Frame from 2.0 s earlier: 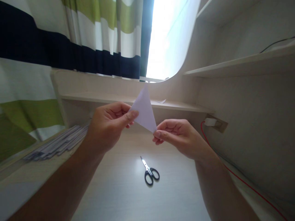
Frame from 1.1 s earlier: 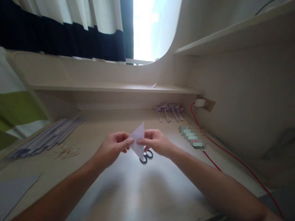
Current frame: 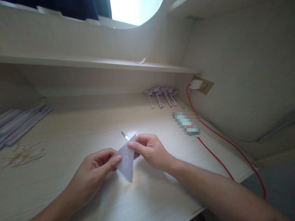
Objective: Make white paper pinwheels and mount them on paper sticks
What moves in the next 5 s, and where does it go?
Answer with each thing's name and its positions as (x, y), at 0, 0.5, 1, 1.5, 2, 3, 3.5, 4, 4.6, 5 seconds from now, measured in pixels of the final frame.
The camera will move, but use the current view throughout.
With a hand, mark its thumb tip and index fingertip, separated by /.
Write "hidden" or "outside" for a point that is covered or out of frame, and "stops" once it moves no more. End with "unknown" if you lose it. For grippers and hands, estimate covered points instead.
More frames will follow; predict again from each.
creased white paper square: (127, 158) (125, 157) (121, 151) (117, 147) (125, 161) (123, 165) (120, 154) (115, 145) (115, 143) (113, 143)
left hand: (125, 156)/(121, 166) (123, 155)/(120, 164) (119, 152)/(118, 158) (114, 149)/(114, 157) (123, 159)/(120, 168) (122, 159)/(116, 171) (116, 152)/(116, 160) (111, 148)/(112, 153) (110, 148)/(111, 151) (110, 146)/(111, 149)
right hand: (126, 143)/(132, 152) (125, 151)/(130, 159) (123, 161)/(130, 169) (121, 166)/(126, 171) (127, 149)/(132, 159) (129, 146)/(132, 158) (122, 164)/(129, 172) (122, 167)/(126, 173) (125, 161)/(130, 165) (125, 160)/(129, 163)

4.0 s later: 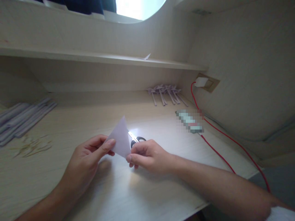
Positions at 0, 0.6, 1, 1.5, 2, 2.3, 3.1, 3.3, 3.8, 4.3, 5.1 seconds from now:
creased white paper square: (120, 139) (119, 137) (117, 137) (123, 146) (125, 143) (124, 145) (124, 145) (124, 150) (118, 137) (92, 52) (13, 29)
left hand: (116, 141)/(116, 147) (114, 142)/(115, 145) (115, 139)/(115, 143) (120, 144)/(118, 153) (120, 146)/(122, 150) (119, 150)/(118, 158) (119, 145)/(119, 147) (118, 146)/(120, 145) (111, 135)/(113, 143) (77, 46)/(81, 68) outside/(15, 46)
right hand: (126, 160)/(130, 166) (129, 155)/(133, 159) (129, 153)/(133, 157) (129, 146)/(131, 150) (133, 136)/(135, 142) (130, 137)/(130, 134) (133, 138)/(135, 139) (134, 142)/(134, 140) (133, 134)/(134, 134) (142, 146)/(143, 145) (137, 138)/(137, 139)

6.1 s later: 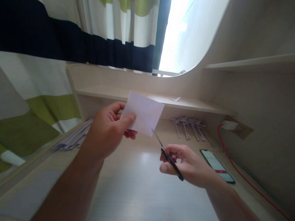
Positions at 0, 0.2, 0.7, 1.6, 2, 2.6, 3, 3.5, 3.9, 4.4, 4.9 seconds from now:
creased white paper square: (142, 113) (138, 110) (145, 115) (144, 121) (146, 121) stops
left hand: (140, 113)/(136, 114) (137, 111)/(132, 110) (143, 117)/(139, 114) (143, 119)/(134, 137) (143, 118)/(136, 134) (143, 118)/(137, 134) (144, 118)/(137, 133) (143, 118)/(137, 134) (142, 119)/(136, 134) (144, 120)/(136, 137) (143, 121)/(136, 137)
right hand: (158, 169)/(162, 164) (159, 170)/(164, 166) (157, 174)/(166, 170) (159, 172)/(167, 173) (160, 174)/(168, 175) stops

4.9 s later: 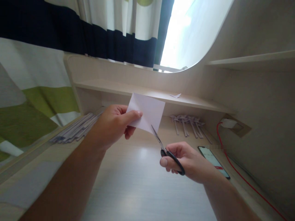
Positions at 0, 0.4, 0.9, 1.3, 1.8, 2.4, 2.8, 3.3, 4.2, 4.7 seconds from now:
creased white paper square: (145, 114) (144, 114) (144, 114) (147, 117) (148, 118) (149, 119) (151, 119) (151, 119) (151, 119) (144, 113)
black-handled scissors: (166, 151) (166, 150) (166, 150) (166, 150) (166, 149) (167, 148) (167, 147) (167, 147) (168, 146) (178, 144)
left hand: (142, 113)/(134, 129) (142, 113)/(135, 129) (143, 113)/(135, 127) (144, 116)/(136, 130) (146, 118)/(138, 130) (147, 118)/(140, 130) (148, 119)/(140, 133) (149, 119)/(140, 133) (149, 118)/(140, 132) (142, 117)/(141, 118)
right hand: (157, 165)/(166, 169) (157, 164)/(169, 169) (157, 163)/(170, 169) (156, 164)/(168, 169) (157, 163)/(168, 167) (157, 159)/(167, 166) (158, 159)/(166, 164) (158, 156)/(167, 164) (158, 156)/(167, 163) (168, 149)/(173, 151)

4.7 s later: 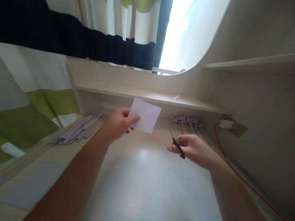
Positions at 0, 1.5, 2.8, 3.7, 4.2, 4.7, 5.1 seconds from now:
creased white paper square: (144, 115) (149, 113) (151, 113) (150, 113) (149, 113) (149, 113) (154, 116)
black-handled scissors: (177, 144) (176, 139) (170, 147) (171, 147) stops
left hand: (142, 118)/(141, 119) (147, 112)/(139, 125) (148, 113)/(141, 125) (148, 113)/(141, 125) (147, 112)/(140, 125) (148, 113)/(140, 125) (153, 116)/(144, 129)
right hand: (167, 149)/(172, 151) (168, 144)/(170, 151) (164, 160)/(169, 163) (164, 157)/(170, 163) (163, 158)/(173, 163) (163, 157)/(175, 163) (164, 156)/(172, 161)

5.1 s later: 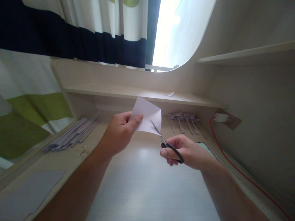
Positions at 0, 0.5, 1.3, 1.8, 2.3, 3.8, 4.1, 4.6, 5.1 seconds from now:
black-handled scissors: (166, 144) (167, 143) (167, 142) (167, 142) (167, 145) (171, 139) (165, 147) stops
right hand: (158, 156)/(167, 160) (158, 154)/(169, 160) (158, 152)/(169, 159) (158, 152)/(168, 159) (164, 158)/(174, 160) (162, 144)/(165, 151) (157, 158)/(166, 161) stops

